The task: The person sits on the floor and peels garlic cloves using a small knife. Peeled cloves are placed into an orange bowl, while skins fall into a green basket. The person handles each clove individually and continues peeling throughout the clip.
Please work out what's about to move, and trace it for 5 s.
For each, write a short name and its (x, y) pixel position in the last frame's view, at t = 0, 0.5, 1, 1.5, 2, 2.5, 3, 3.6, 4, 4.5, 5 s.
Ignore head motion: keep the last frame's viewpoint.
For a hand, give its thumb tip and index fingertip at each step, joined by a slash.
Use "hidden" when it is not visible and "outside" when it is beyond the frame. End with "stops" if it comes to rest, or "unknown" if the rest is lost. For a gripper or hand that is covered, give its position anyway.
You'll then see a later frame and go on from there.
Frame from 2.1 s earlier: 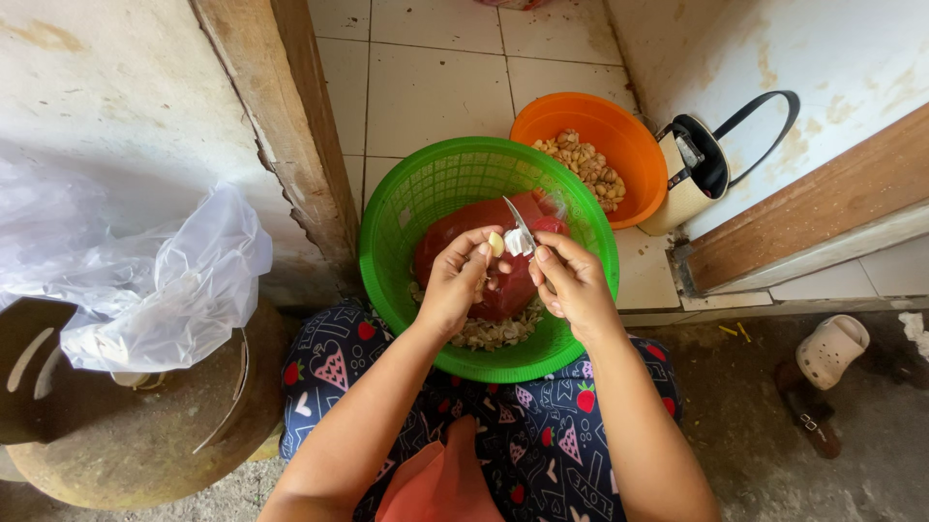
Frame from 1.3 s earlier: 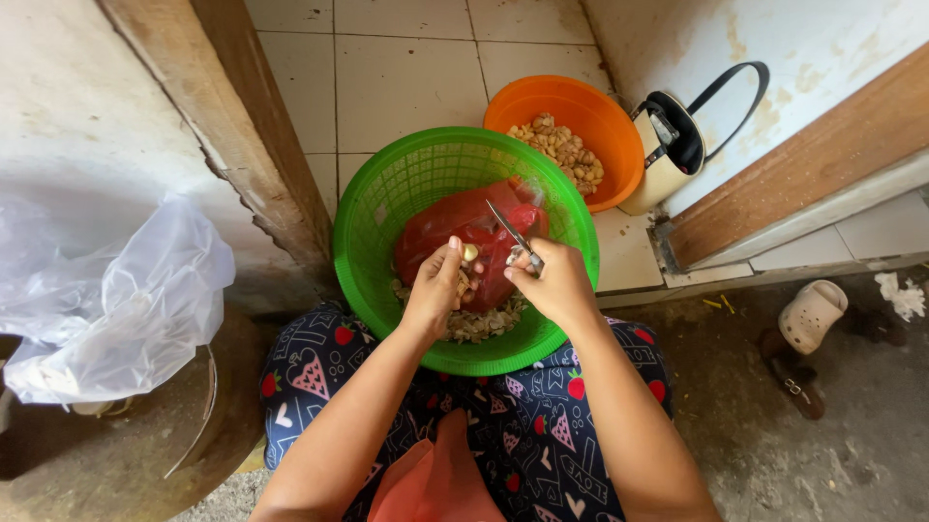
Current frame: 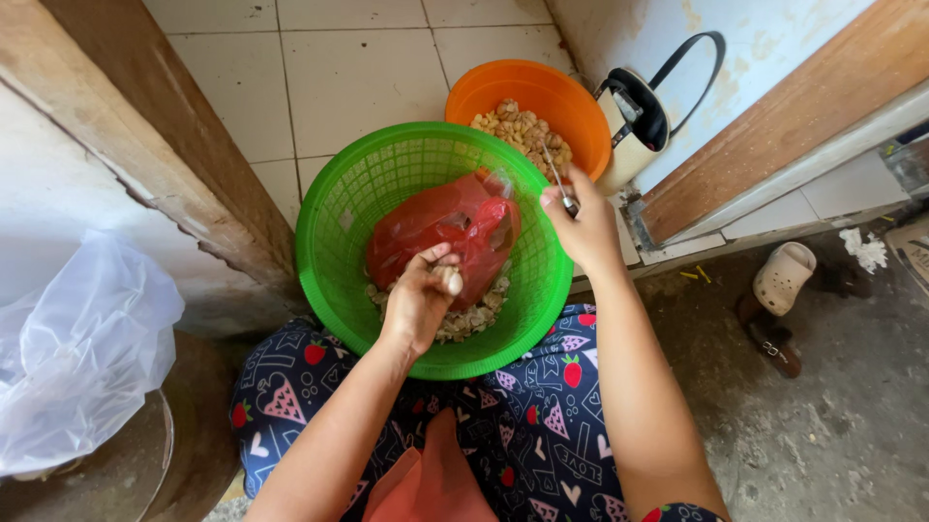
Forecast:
small paring knife: (559, 183) (464, 245) (462, 239) (472, 238) (461, 243) (432, 252) (433, 258) (436, 261) (433, 253) (443, 249) (471, 227)
cluster of white garlic cloves: (451, 281) (457, 263) (454, 268) (442, 274) (443, 280) (433, 256) (433, 258) (443, 266) (440, 263) (442, 264) (428, 281)
left hand: (438, 272)/(445, 246) (453, 262)/(459, 247) (441, 267)/(457, 255) (423, 269)/(441, 254) (454, 270)/(466, 257) (424, 251)/(431, 251) (425, 255)/(443, 261) (436, 263)/(448, 274) (440, 262)/(449, 257) (433, 255)/(446, 246) (457, 277)/(458, 259)
right hand: (545, 198)/(568, 168) (460, 283)/(472, 263) (450, 279)/(458, 251) (462, 268)/(453, 262) (459, 270)/(454, 221) (460, 266)/(442, 239) (454, 277)/(437, 242) (455, 276)/(447, 256) (450, 268)/(453, 262) (464, 261)/(465, 274) (486, 246)/(488, 260)

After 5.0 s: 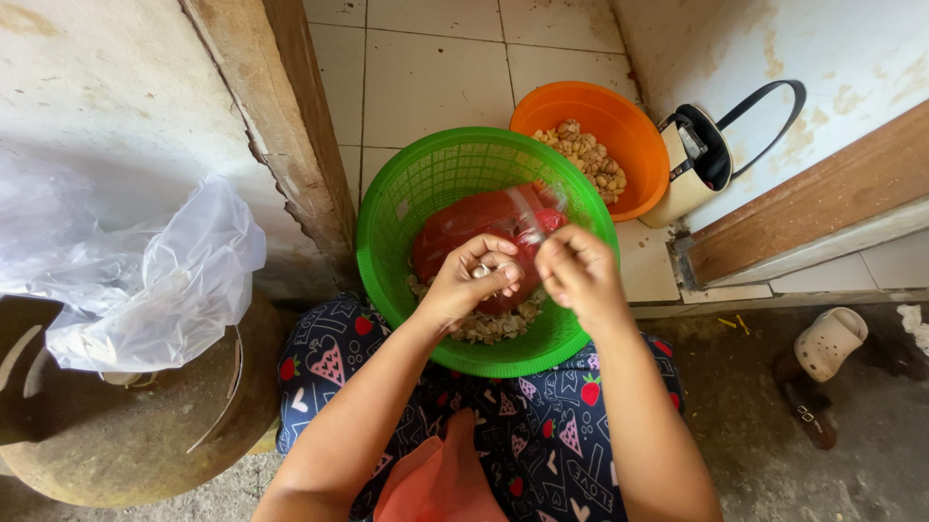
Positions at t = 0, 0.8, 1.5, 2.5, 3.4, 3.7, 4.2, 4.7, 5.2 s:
small paring knife: (533, 225) (507, 243) (502, 248) (496, 240) (501, 229) (503, 230) (494, 231) (500, 231) (494, 239)
cluster of white garlic cloves: (482, 271) (480, 250) stops
left hand: (511, 271)/(513, 254) (488, 249)/(483, 224) (491, 246)/(487, 224) (493, 249)/(488, 235) (496, 248)/(490, 239) (493, 247)/(491, 235) (490, 246)/(480, 240) (492, 249)/(490, 227) (492, 248)/(491, 232)
right hand: (545, 246)/(544, 259) (524, 263)/(514, 236) (517, 269)/(504, 236) (512, 261)/(500, 236) (514, 250)/(504, 250) (515, 253)/(504, 244) (507, 253)/(497, 243) (518, 253)/(504, 250) (509, 262)/(499, 236)

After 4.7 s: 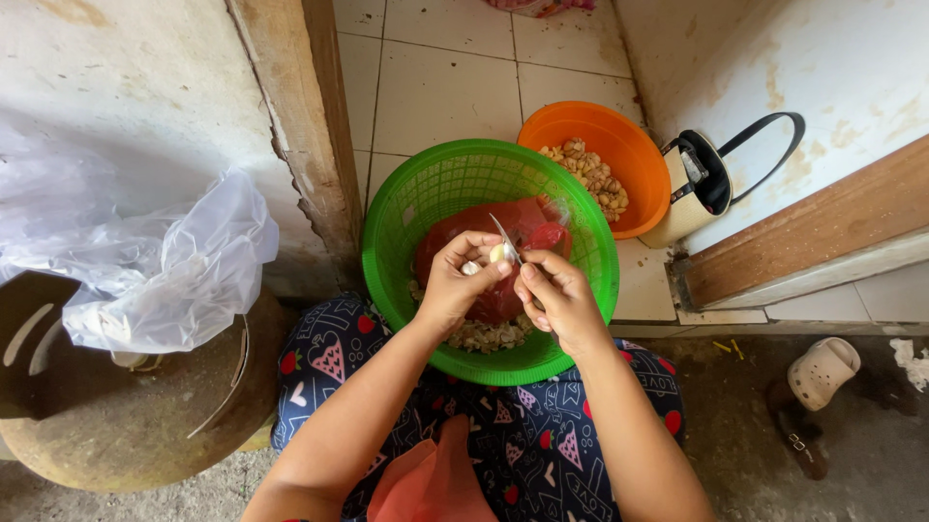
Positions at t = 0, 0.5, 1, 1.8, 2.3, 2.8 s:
right hand: (528, 268)/(514, 264) (519, 276)/(509, 250) (529, 264)/(512, 247) (525, 273)/(517, 241) (512, 281)/(506, 248) (533, 262)/(523, 239)

